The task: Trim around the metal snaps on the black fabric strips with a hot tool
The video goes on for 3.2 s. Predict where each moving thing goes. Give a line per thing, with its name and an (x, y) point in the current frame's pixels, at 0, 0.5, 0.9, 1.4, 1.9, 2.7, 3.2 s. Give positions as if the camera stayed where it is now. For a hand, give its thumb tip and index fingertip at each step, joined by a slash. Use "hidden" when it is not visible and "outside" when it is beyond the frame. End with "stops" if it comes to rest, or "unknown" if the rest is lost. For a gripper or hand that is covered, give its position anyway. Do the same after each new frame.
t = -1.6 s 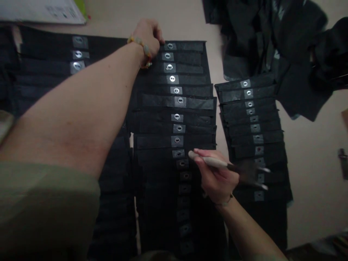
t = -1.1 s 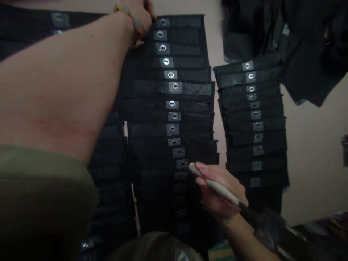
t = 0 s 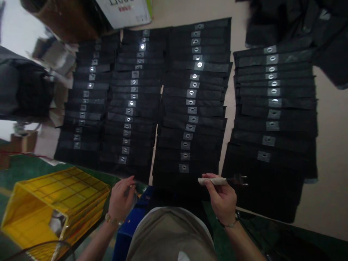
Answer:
white-handled hot tool with black plug: (222, 181) (191, 141) (197, 151) (198, 176) (173, 177) (124, 164) (124, 161)
left hand: (133, 185)/(135, 182) (126, 202)/(129, 199) (112, 199)/(116, 196) (110, 196)/(114, 193) (105, 177)/(108, 177) (120, 157)/(121, 156) (120, 156)/(120, 155)
right hand: (204, 180)/(204, 175) (183, 139)/(184, 137) (184, 143)/(189, 142) (183, 158)/(187, 158) (159, 168)/(164, 166) (120, 161)/(116, 159) (120, 159)/(117, 157)

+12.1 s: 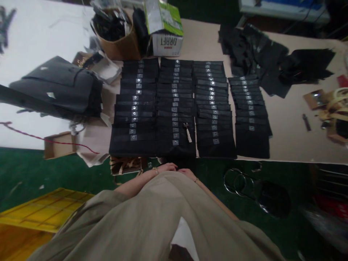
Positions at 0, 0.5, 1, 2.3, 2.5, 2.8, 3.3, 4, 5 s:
white-handled hot tool with black plug: (188, 133) (188, 133) (188, 133) (188, 136) (187, 135) (187, 134) (184, 133) (190, 126) (184, 128)
left hand: (175, 174)/(175, 173) (165, 177)/(164, 174) (154, 164)/(154, 162) (175, 137)/(176, 135) (176, 136)/(176, 134) (176, 135)/(176, 134) (175, 136)/(174, 134) (176, 129)/(177, 129) (175, 128)/(176, 128)
right hand: (176, 169)/(178, 171) (186, 174)/(186, 177) (190, 141)/(192, 139) (181, 137)/(182, 134) (181, 137)/(181, 133) (181, 136)/(181, 133) (178, 135)/(177, 133) (182, 129)/(183, 127) (178, 129)/(178, 128)

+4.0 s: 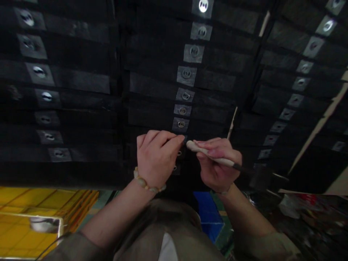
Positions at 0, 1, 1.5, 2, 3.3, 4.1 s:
white-handled hot tool with black plug: (231, 164) (205, 159) (179, 164) (187, 171) (235, 181) (223, 133)
left hand: (179, 143)/(181, 140) (176, 138)/(179, 138) (172, 138)/(174, 135) (173, 141)/(174, 136) (160, 140)/(168, 136) (180, 124)/(182, 123)
right hand: (198, 154)/(204, 155) (186, 145)/(184, 146) (179, 146)/(169, 148) (181, 152)/(173, 153) (194, 156)/(199, 158) (193, 130)/(197, 129)

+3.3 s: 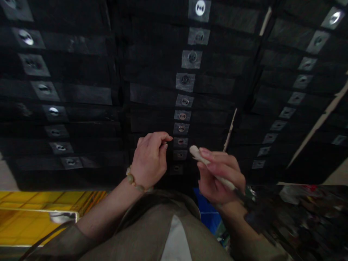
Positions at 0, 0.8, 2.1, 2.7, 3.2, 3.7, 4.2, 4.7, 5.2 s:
white-handled hot tool with black plug: (231, 186) (220, 140) (223, 125) (207, 127) (196, 129) (230, 107) (215, 104) (237, 92) (229, 81)
left hand: (162, 145)/(169, 141) (180, 130)/(182, 127) (182, 116)/(185, 114) (175, 115)/(178, 103) (175, 114)/(179, 107) (185, 102)/(188, 100) (176, 102)/(180, 88) (181, 91)/(186, 81) (184, 78)/(187, 78)
right hand: (194, 161)/(199, 164) (193, 136)/(197, 135) (194, 121)/(199, 119) (185, 120)/(183, 118) (185, 118)/(181, 117) (198, 107)/(204, 101) (187, 100)/(188, 96) (199, 93)/(206, 84) (194, 80)/(198, 74)

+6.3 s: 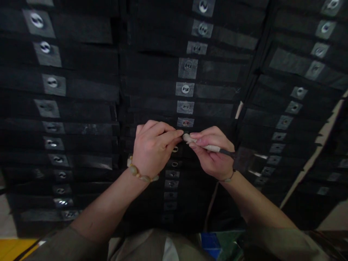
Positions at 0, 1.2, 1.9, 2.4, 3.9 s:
white-handled hot tool with black plug: (219, 149) (231, 131) (215, 122) (203, 130) (247, 76)
left hand: (179, 135)/(182, 134) (186, 121)/(188, 121) (178, 123)/(181, 112) (179, 123)/(181, 115) (183, 86)/(186, 85)
right hand: (190, 144)/(194, 144) (198, 128)/(204, 127) (188, 124)/(190, 123) (189, 122)/(186, 122) (203, 90)/(212, 78)

